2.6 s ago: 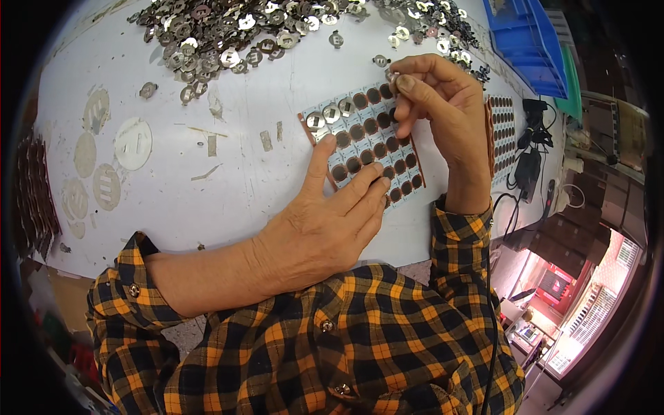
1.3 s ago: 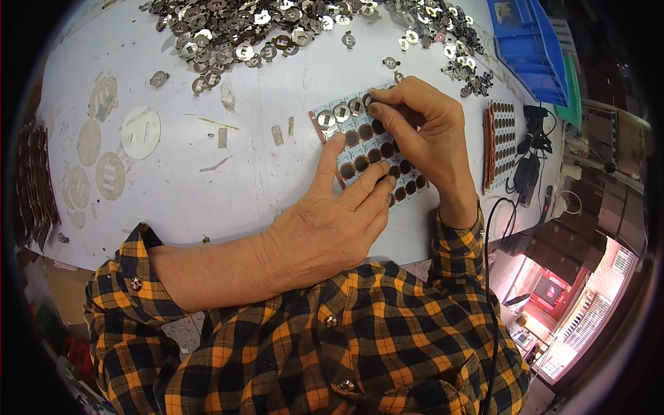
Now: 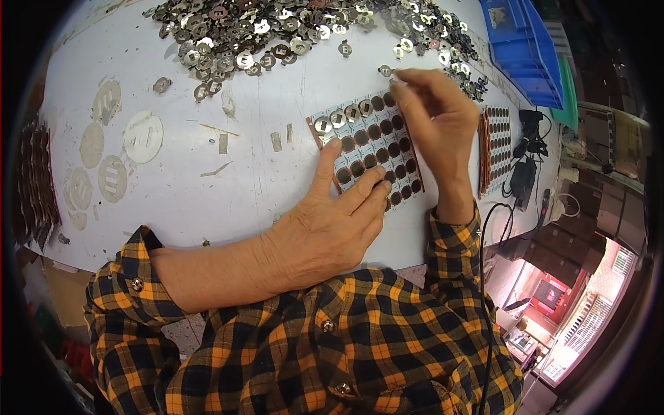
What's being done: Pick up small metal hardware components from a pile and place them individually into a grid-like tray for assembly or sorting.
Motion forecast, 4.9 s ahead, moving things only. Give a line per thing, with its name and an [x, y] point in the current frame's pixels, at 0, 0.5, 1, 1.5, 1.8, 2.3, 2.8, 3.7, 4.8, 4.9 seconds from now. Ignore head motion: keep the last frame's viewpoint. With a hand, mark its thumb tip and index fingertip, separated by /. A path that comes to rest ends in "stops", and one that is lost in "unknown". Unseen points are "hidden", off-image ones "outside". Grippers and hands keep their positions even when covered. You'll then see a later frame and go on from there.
round metal clip: [385, 71] [385, 71] [390, 81] [394, 92] [390, 97] [411, 107] [382, 104] [374, 98] stops
round metal clip: hidden hidden hidden hidden hidden hidden hidden [389, 73] [391, 146] [395, 155]
right hand: [392, 92]/[391, 79] [390, 65]/[396, 64] [397, 62]/[397, 61] [404, 78]/[396, 74] [398, 93]/[387, 83] [411, 103]/[411, 96] [385, 104]/[383, 93] [388, 79]/[387, 66] [393, 144]/[396, 142] [391, 156]/[392, 150]

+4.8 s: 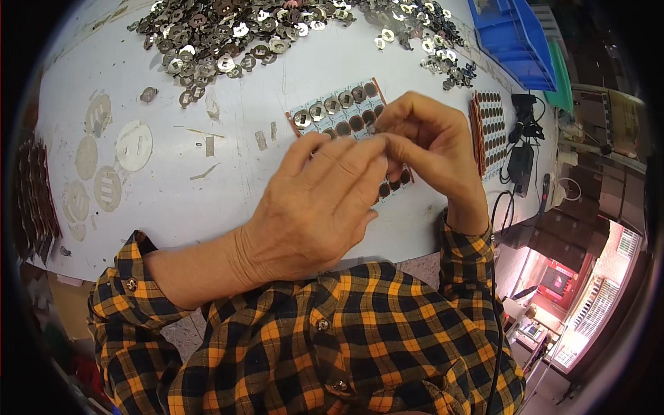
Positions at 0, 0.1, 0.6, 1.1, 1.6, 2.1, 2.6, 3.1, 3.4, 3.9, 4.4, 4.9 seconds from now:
round metal clip: [380, 137] [384, 145] [383, 88] [375, 88] [372, 89] [371, 75] stops
round metal clip: hidden hidden hidden hidden hidden [385, 54] [338, 119] [316, 131] [317, 134] [312, 125] stops
round metal clip: hidden hidden hidden hidden hidden hidden hidden hidden hidden [406, 47] [360, 102] [331, 117]
left hand: [355, 213]/[379, 165] [357, 205]/[383, 148] [346, 216]/[370, 170] [349, 224]/[363, 175] [347, 226]/[361, 174] [350, 216]/[364, 170] [350, 219]/[357, 188] [349, 225]/[354, 192] [350, 229]/[358, 196] [346, 213]/[355, 184] [347, 214]/[356, 183] [350, 216]/[356, 187]
right hand: [382, 135]/[386, 133] [381, 147]/[382, 141] [388, 88]/[383, 79] [383, 93]/[379, 84] [383, 87]/[378, 79] [394, 62]/[385, 53] [347, 116]/[343, 99] [330, 134]/[329, 125] [334, 134]/[328, 126] [415, 54]/[417, 44] [374, 97]/[361, 93] [350, 115]/[341, 101]

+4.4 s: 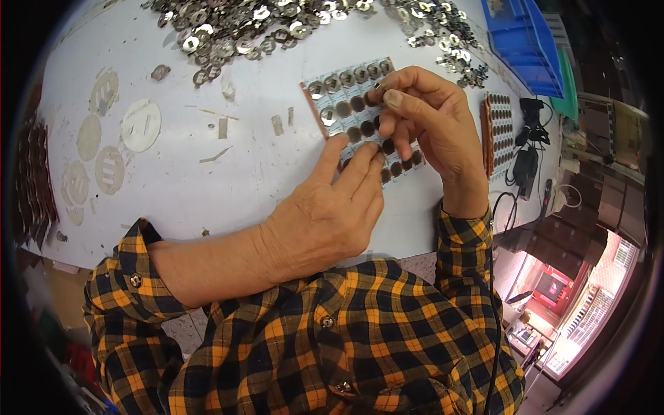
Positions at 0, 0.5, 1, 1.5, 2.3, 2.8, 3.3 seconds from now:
round metal clip: [378, 93] [346, 107] [360, 104] [342, 108] stops
left hand: [357, 207]/[367, 176] [360, 209]/[367, 179] [360, 209]/[366, 181] [362, 208]/[368, 180] [346, 207]/[358, 178] [334, 200]/[358, 172] [330, 192]/[359, 166]
right hand: [390, 90]/[377, 86] [365, 107]/[356, 92] [367, 104]/[362, 96] [352, 110]/[352, 103] [366, 99]/[367, 77] [475, 136]/[505, 133] [467, 144]/[478, 138]

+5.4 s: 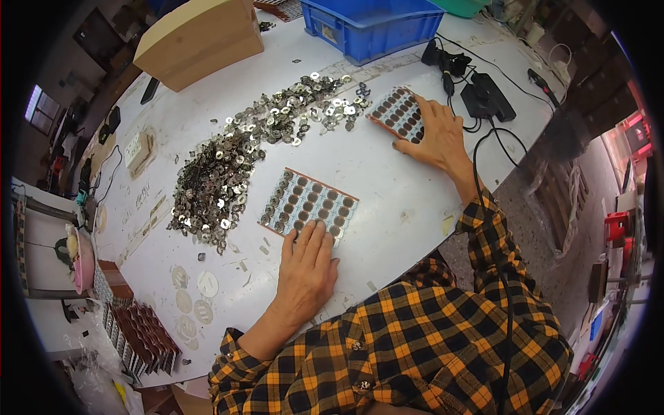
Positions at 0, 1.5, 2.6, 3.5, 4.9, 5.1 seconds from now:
stack of circuit boards: [406, 116] [423, 121] stops
round metal clip: hidden [334, 134] [344, 164] [295, 201] [294, 208] [295, 208]
right hand: [396, 151]/[417, 98] [353, 132]/[342, 121] [351, 154]/[339, 152] [299, 196]/[297, 193] [306, 204]/[301, 201] [309, 204]/[305, 200]

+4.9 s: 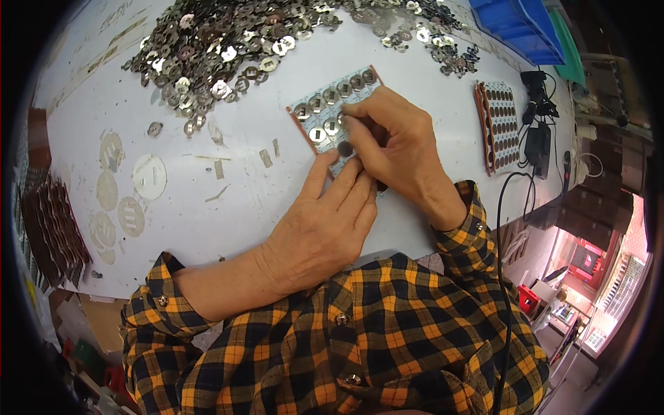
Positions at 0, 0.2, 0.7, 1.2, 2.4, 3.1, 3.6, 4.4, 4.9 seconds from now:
round metal clip: [343, 119] [346, 120] [345, 119] [320, 147] stops
round metal clip: hidden hidden hidden hidden [410, 63] [401, 94] [393, 110] [365, 140] [363, 144]
left hand: [350, 218]/[366, 188] [353, 218]/[366, 188] [354, 217]/[365, 190] [341, 218]/[360, 189] [339, 215]/[358, 189] [337, 220]/[360, 189] [345, 217]/[360, 194] [356, 229]/[365, 206] [358, 230]/[367, 208]
right hand: [351, 119]/[347, 112] [355, 122]/[352, 113] [354, 122]/[351, 117] [405, 61]/[408, 50] [407, 64]/[415, 61] [410, 88]/[394, 84] [394, 111]/[378, 101] [372, 148]/[368, 136] [375, 140]/[368, 129]

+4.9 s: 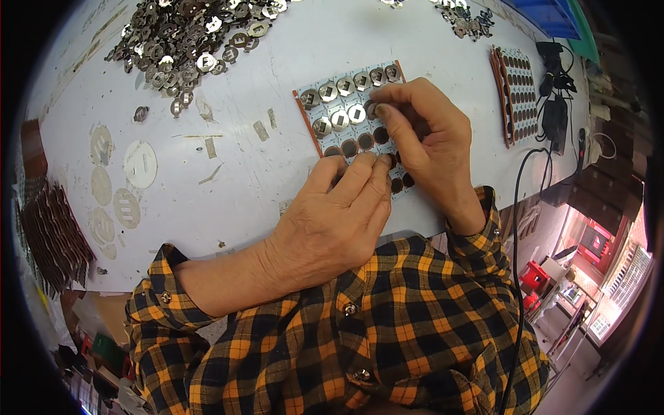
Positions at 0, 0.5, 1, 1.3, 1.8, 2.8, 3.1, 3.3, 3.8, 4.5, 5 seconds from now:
round metal clip: [373, 109] [373, 107] [340, 105] stops
round metal clip: hidden hidden hidden hidden [453, 83] [356, 95] [358, 100] [365, 95] [355, 97] stops
round metal clip: hidden hidden hidden [448, 44] [430, 52] [430, 52] [430, 52] [430, 52] [430, 52] [410, 61] [394, 78]
round metal clip: hidden hidden hidden [455, 49] [438, 57] [438, 57] [438, 57] [438, 57] [438, 57] hidden hidden
left hand: [369, 205]/[379, 180] [370, 209]/[383, 180] [357, 202]/[362, 175] [354, 199]/[359, 174] [350, 200]/[359, 170] [356, 201]/[361, 170] [357, 202]/[362, 170] [358, 201]/[361, 170] [361, 197]/[362, 170] [362, 197]/[365, 162] [360, 192]/[367, 160]
right hand: [386, 105]/[378, 93] [382, 112]/[379, 102] [428, 72]/[425, 54] [455, 49]/[451, 29] [475, 85]/[472, 70] [374, 94]/[362, 86] [370, 96]/[360, 90] [373, 93]/[364, 83] [367, 94]/[360, 88] [409, 72]/[405, 60] [400, 71]/[390, 56]

